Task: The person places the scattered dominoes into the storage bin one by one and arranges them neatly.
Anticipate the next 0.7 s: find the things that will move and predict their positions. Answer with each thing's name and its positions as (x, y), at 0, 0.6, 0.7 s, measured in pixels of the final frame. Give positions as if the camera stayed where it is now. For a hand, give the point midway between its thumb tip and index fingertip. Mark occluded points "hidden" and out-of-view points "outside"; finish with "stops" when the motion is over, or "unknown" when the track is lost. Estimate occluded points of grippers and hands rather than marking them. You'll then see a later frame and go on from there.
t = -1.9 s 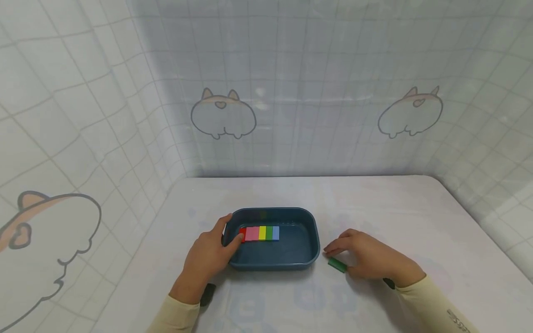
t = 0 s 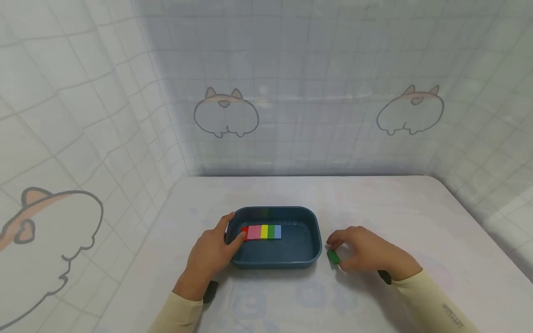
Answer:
green domino: (333, 257) (333, 245) (334, 242)
right hand: (329, 256) (328, 243) (329, 238)

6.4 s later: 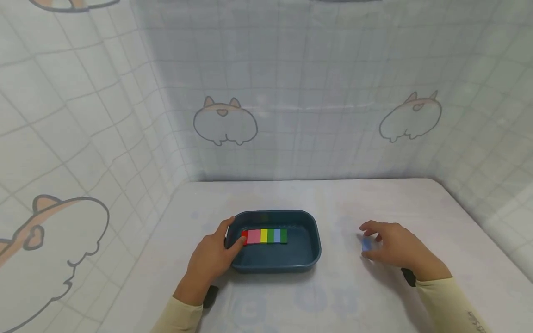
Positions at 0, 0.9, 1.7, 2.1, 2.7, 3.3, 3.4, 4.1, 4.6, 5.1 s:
light blue domino: (366, 243) (367, 246) (365, 245) (365, 244) (363, 243) (333, 222) (327, 217) (278, 211) (257, 220) (266, 228)
right hand: (356, 243) (360, 247) (359, 245) (357, 246) (355, 243) (326, 222) (321, 219) (270, 212) (250, 221) (258, 229)

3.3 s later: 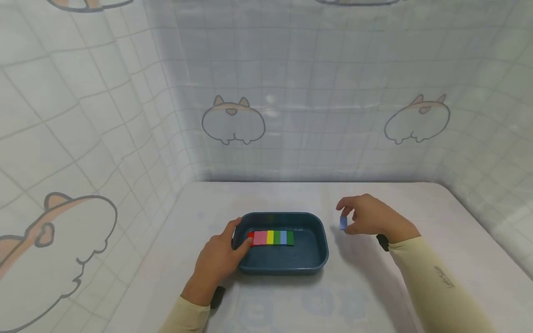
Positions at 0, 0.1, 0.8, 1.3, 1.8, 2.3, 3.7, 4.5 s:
light blue domino: (343, 223) (338, 218) (289, 211) (267, 220) (276, 229) hidden hidden hidden
right hand: (336, 223) (330, 219) (280, 212) (259, 221) (267, 229) (277, 232) (284, 235) (282, 233)

